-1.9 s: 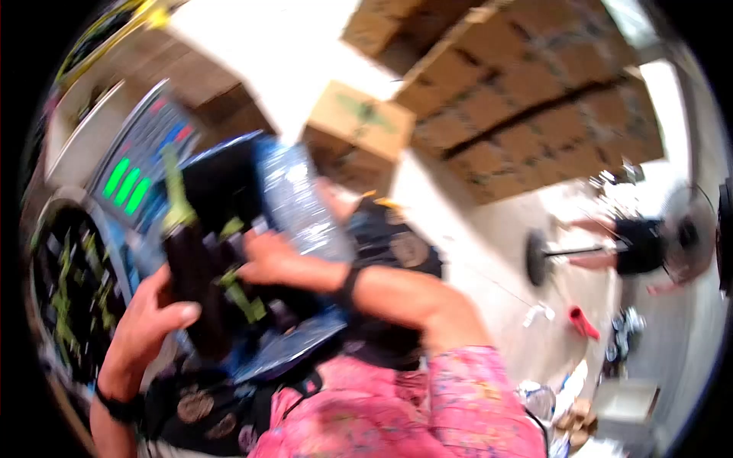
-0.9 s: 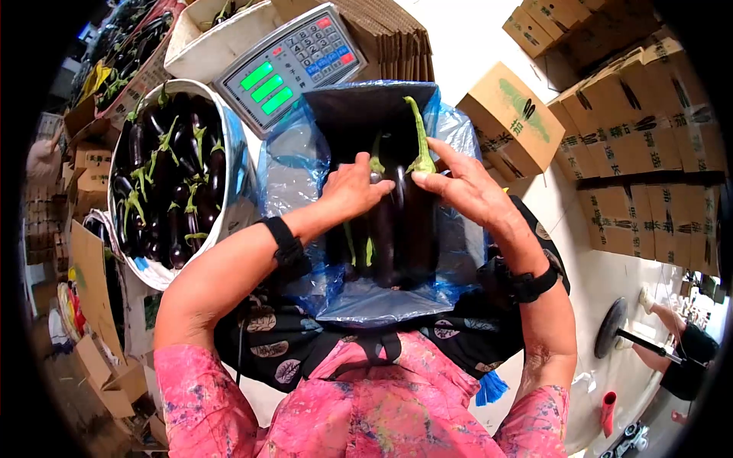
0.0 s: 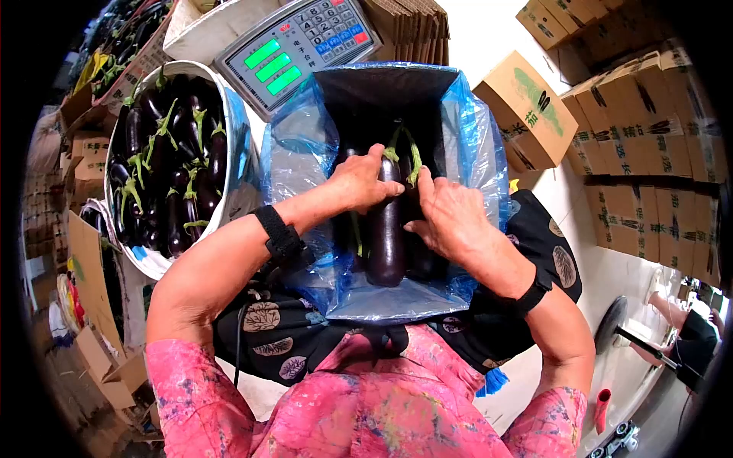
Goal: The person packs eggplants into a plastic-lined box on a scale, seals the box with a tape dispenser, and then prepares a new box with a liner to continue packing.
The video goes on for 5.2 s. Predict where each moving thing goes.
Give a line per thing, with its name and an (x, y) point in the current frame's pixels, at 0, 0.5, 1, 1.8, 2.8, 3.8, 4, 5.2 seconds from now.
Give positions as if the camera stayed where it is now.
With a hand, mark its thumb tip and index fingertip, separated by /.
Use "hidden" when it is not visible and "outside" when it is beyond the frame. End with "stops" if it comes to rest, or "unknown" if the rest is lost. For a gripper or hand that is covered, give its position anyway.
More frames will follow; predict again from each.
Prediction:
dark purple eggplant with green stem: (419, 243) (424, 227) (426, 225) (425, 214) stops
large purple eggplant with long stem: hidden hidden hidden (162, 224) (147, 221) (361, 252) (354, 243) (197, 173)
left hand: (401, 191)/(378, 162) (397, 189)/(377, 151) (399, 201)/(380, 155) (159, 195)/(154, 189) (122, 224)/(152, 190) (387, 225)/(385, 208) (375, 209)/(376, 191) (190, 134)/(202, 120)
right hand: (415, 218)/(427, 178) (411, 179)/(419, 153) (409, 182)/(415, 166) (405, 205)/(403, 173) (395, 215)/(388, 186) (411, 246)/(401, 220) (410, 246)/(395, 210) (414, 225)/(419, 193)

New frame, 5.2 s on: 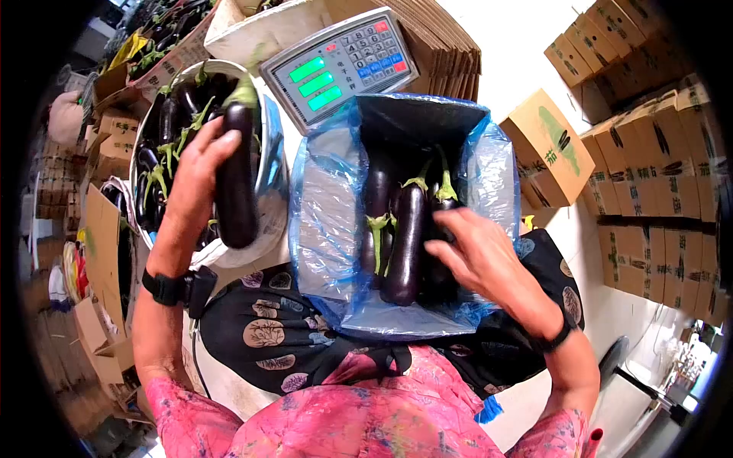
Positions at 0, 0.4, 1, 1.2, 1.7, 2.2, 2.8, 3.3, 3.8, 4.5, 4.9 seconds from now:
dark purple eggplant with green stem: (439, 252) (439, 252) (439, 252) (439, 252) (439, 252) (430, 254) (421, 249) (419, 252) (421, 251) (425, 253) (419, 255)
long purple eggplant with green stem: (405, 244) (404, 250) (468, 288) (489, 280) (409, 254) (164, 199) (179, 229) stops
large purple eggplant with long stem: (236, 174) (350, 244) (395, 235) (410, 247) (400, 245) (390, 242) (390, 242) (385, 239) (390, 245) (394, 242) (388, 244)
left hand: (237, 137)/(247, 125) (371, 222)/(362, 189) (413, 218)/(391, 198) (425, 223)/(403, 206) (423, 216)/(411, 200) (166, 185)/(157, 158) (287, 189)/(296, 161) (398, 237)/(381, 187) (401, 247)/(383, 190) (400, 256)/(383, 194) (377, 202)/(374, 171)
right hand: (433, 249)/(442, 221) (397, 202)/(417, 178) (531, 250)/(554, 162) (567, 241)/(580, 161) (450, 199)/(464, 140) (431, 213)/(439, 186) (421, 221)/(441, 199) (415, 218)/(426, 200) (412, 218)/(420, 189) (416, 216)/(425, 188) (460, 174)/(470, 152)

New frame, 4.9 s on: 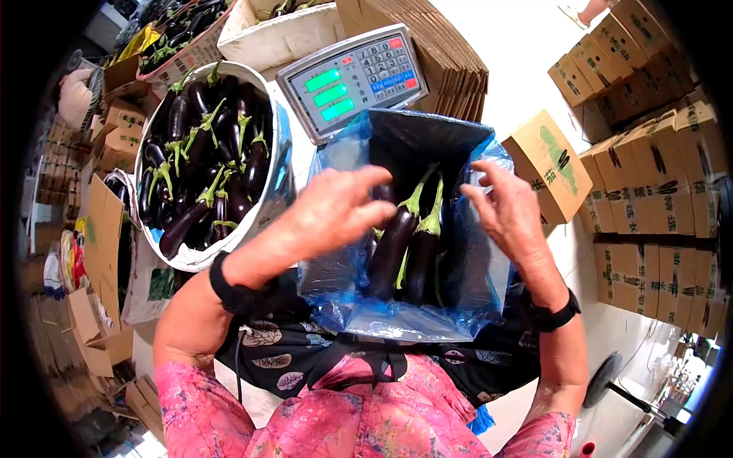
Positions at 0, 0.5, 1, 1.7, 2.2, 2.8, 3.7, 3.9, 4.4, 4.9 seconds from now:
blue plastic liner: (407, 229) (399, 229) (408, 229) (408, 229) (402, 234) (393, 252) (399, 261) (403, 253) (425, 252) (404, 250)
left hand: (387, 213)/(385, 183) (357, 172)/(355, 147) (356, 168)/(343, 128) (358, 159)/(347, 130) (343, 164)/(342, 156) (322, 166)/(330, 137) (333, 275)/(334, 248) (353, 257)/(352, 219) (364, 345)/(383, 276) (346, 303)/(345, 289)
right hand: (465, 190)/(475, 170) (468, 184)/(475, 171) (483, 165)/(502, 135) (475, 153)/(484, 129) (477, 238)/(473, 232) (358, 193)/(336, 177) (459, 285)/(462, 268) (466, 296)/(475, 271) (505, 300)/(493, 270) (483, 272)/(469, 268)

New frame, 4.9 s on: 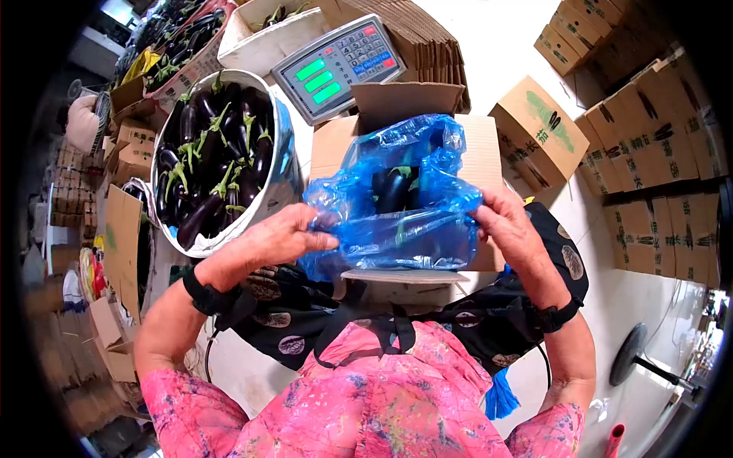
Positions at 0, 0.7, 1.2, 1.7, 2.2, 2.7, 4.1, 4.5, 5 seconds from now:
blue plastic liner: (396, 206) (406, 210) (399, 196) (390, 191) (408, 181) (414, 200) (403, 204) (400, 212) (413, 186)
left hand: (336, 245)/(337, 236) (444, 151)/(446, 122) (347, 185)/(351, 180) (443, 202)/(449, 195) (410, 243)/(413, 237) (417, 169)/(424, 165) (388, 123)/(393, 114) (389, 174)/(408, 150) (400, 186)/(406, 154)
right hand: (467, 207)/(454, 207) (407, 219)/(399, 207) (427, 191)/(417, 184) (411, 166)/(407, 165) (405, 222)/(399, 212) (429, 205)/(430, 200) (411, 187)/(419, 168) (408, 192)/(419, 160) (419, 251)/(432, 226)

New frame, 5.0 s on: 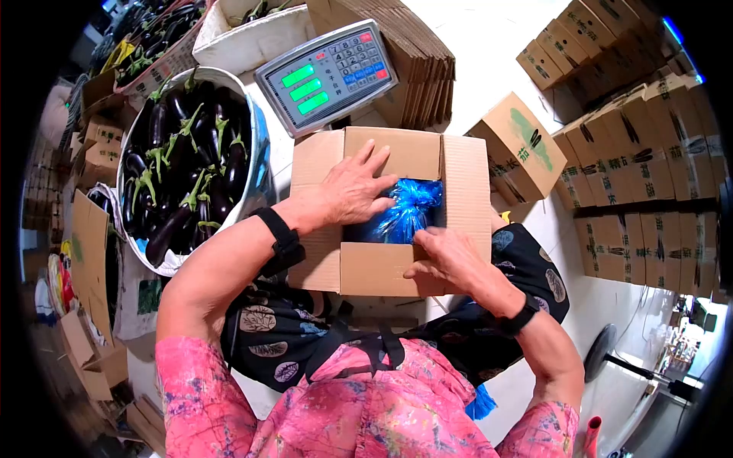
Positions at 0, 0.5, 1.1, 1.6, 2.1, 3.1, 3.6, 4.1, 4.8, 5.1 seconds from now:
brown cardboard box: (391, 214) (392, 212) (368, 213) (376, 218) (405, 231) (391, 233) (398, 224) stops
yellow tape dispenser: (505, 216) (505, 216) (505, 216) (505, 216) (505, 216) (505, 216) (505, 216) (506, 235) (530, 204) (526, 175)
left hand: (390, 210)/(396, 176) (388, 244)/(394, 179) (315, 169)/(300, 138) (317, 176)/(315, 167) (410, 195)/(383, 146) (410, 195)/(409, 152) (414, 184)/(418, 142) (410, 178)/(413, 134) (418, 182)/(407, 141) (412, 184)/(405, 141)
right hand: (410, 277)/(422, 252) (463, 225)/(477, 202) (404, 238)/(411, 170) (415, 215)/(409, 132) (419, 222)/(416, 141) (420, 208)/(422, 139) (510, 221)/(515, 192) (510, 249)/(521, 235) (528, 215)/(527, 202) (547, 183)/(526, 175)

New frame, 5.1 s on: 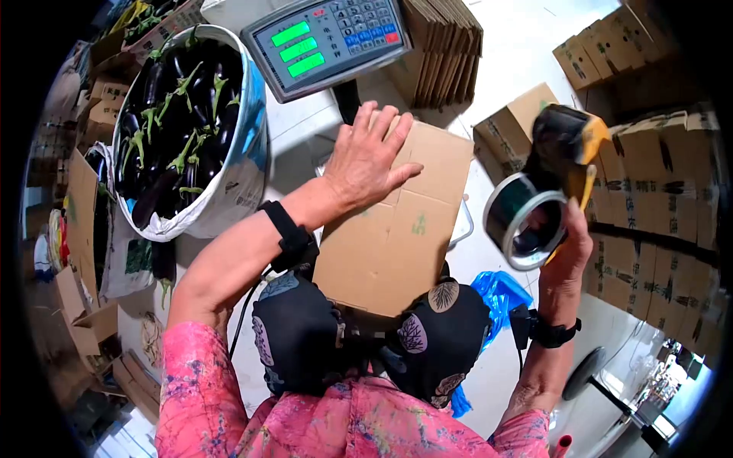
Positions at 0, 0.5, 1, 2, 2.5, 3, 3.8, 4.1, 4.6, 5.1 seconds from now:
yellow tape dispenser: (550, 183) (462, 165) (393, 199) (375, 204) stops
left hand: (411, 169)/(407, 117) (404, 161)/(401, 117) (319, 141)/(342, 146) (286, 165)/(288, 179) (334, 184)/(330, 188) (342, 181)/(339, 179) (410, 161)/(424, 122) (407, 162)/(425, 122) (410, 158)/(421, 121) (410, 159)/(418, 122)
right hand: (575, 200)/(550, 183) (437, 225)/(463, 149) (404, 238)/(411, 181) (414, 239)/(407, 189) (408, 239)/(401, 188) (405, 240)/(398, 184) (408, 239)/(413, 199) (408, 240)/(407, 189) (405, 223)/(414, 186) (399, 226)/(409, 190)

